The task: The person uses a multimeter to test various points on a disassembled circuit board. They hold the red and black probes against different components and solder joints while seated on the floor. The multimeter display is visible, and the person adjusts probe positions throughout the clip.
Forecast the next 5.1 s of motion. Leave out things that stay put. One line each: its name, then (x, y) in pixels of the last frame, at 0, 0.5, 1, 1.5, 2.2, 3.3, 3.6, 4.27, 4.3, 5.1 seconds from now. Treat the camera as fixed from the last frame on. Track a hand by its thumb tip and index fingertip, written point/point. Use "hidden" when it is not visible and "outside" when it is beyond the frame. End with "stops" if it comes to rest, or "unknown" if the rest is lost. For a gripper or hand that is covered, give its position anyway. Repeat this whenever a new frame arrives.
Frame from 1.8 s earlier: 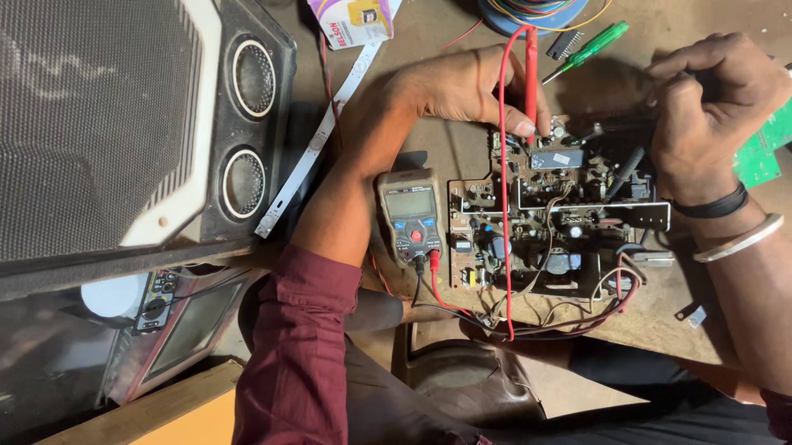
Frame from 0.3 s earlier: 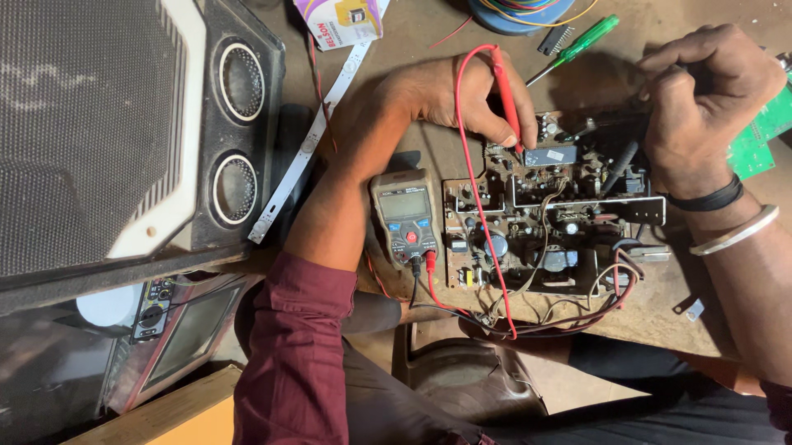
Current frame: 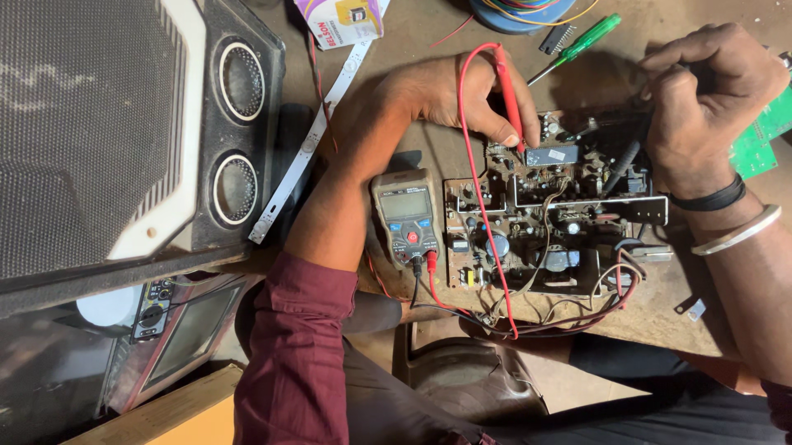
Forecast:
red multimeter probe: (509, 95) (508, 80) (518, 86) stops
left hand: (509, 150)/(532, 139) (515, 136)/(528, 129) (521, 143)/(530, 134) stops

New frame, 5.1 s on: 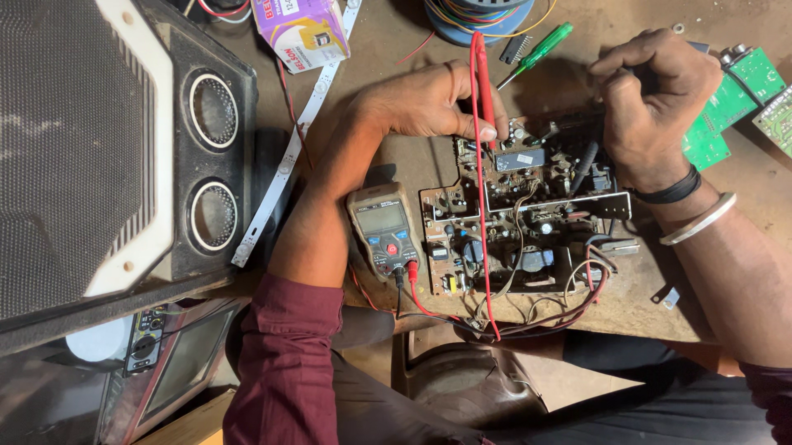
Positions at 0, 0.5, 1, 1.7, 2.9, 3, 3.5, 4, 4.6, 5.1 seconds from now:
red multimeter probe: (485, 90) (485, 91) (483, 90) (479, 92) (476, 100) (477, 100) (477, 99) (468, 100) stops

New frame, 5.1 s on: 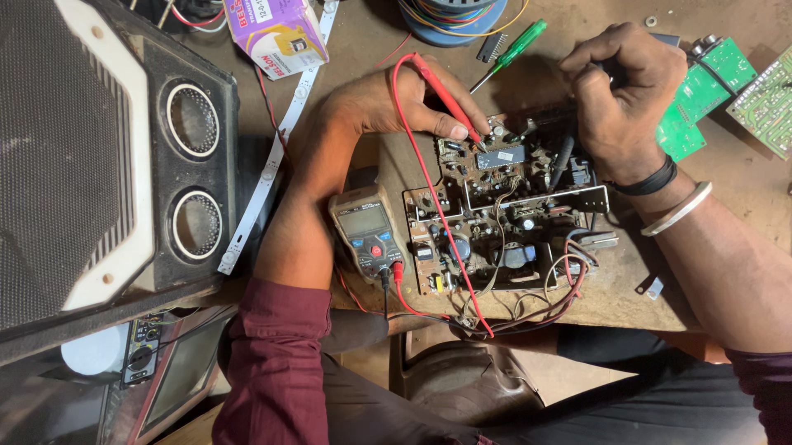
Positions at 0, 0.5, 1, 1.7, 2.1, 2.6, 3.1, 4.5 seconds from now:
red multimeter probe: (445, 96) (442, 96) (443, 97) (443, 99) (442, 99) (440, 99) (441, 100) (458, 87)

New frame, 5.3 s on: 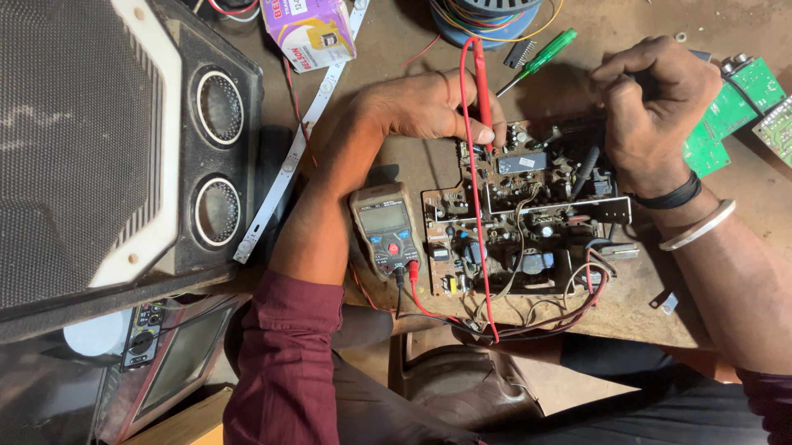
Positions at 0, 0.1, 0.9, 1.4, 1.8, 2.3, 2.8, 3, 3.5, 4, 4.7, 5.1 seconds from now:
red multimeter probe: (484, 94) (484, 94) (481, 91) (484, 90) (464, 96) stops

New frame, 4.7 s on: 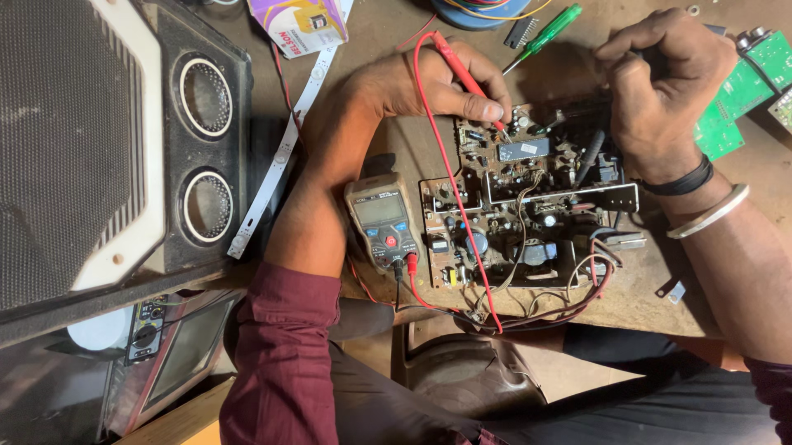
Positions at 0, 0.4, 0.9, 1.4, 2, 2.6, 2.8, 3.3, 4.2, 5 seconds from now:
left hand: (498, 120)/(504, 117) (494, 127)/(502, 123) (497, 127)/(506, 122) (491, 128)/(497, 124) (492, 132)/(496, 127) (493, 133)/(497, 130) (491, 133)/(498, 126) stops

